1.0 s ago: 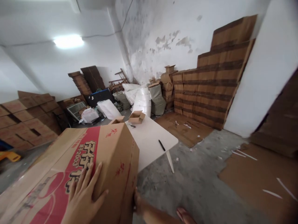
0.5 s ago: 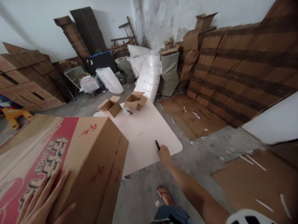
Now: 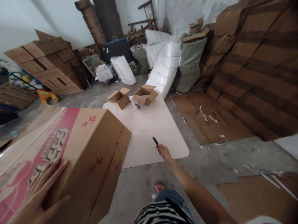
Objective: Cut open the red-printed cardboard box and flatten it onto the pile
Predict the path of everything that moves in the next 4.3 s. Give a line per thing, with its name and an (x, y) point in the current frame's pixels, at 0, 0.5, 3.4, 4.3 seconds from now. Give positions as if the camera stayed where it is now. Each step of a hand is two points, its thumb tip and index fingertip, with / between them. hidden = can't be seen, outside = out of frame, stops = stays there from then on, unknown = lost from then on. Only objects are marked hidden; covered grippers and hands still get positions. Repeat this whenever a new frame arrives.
red-printed cardboard box: (35, 187) (74, 153) outside outside
black utility knife: (156, 142) (140, 126) outside hidden
right hand: (158, 143)/(156, 148) (141, 131)/(140, 132) outside unknown

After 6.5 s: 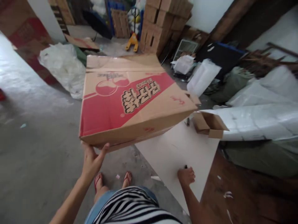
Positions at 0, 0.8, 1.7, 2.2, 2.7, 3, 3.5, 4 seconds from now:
red-printed cardboard box: (133, 100) (132, 105) (99, 127) outside outside outside outside outside
black utility knife: (186, 167) (193, 172) hidden hidden hidden hidden hidden hidden
left hand: (108, 144)/(93, 132) (112, 158)/(105, 151) (29, 169)/(44, 174) outside outside outside outside outside
right hand: (182, 161)/(188, 162) (176, 130)/(174, 130) (154, 119)/(155, 123) unknown

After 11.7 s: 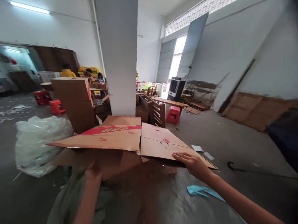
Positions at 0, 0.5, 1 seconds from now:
left hand: (93, 160)/(94, 156) (142, 204)/(139, 201) unknown
right hand: (185, 163)/(172, 157) (170, 189)/(167, 193) (172, 189)/(170, 192)

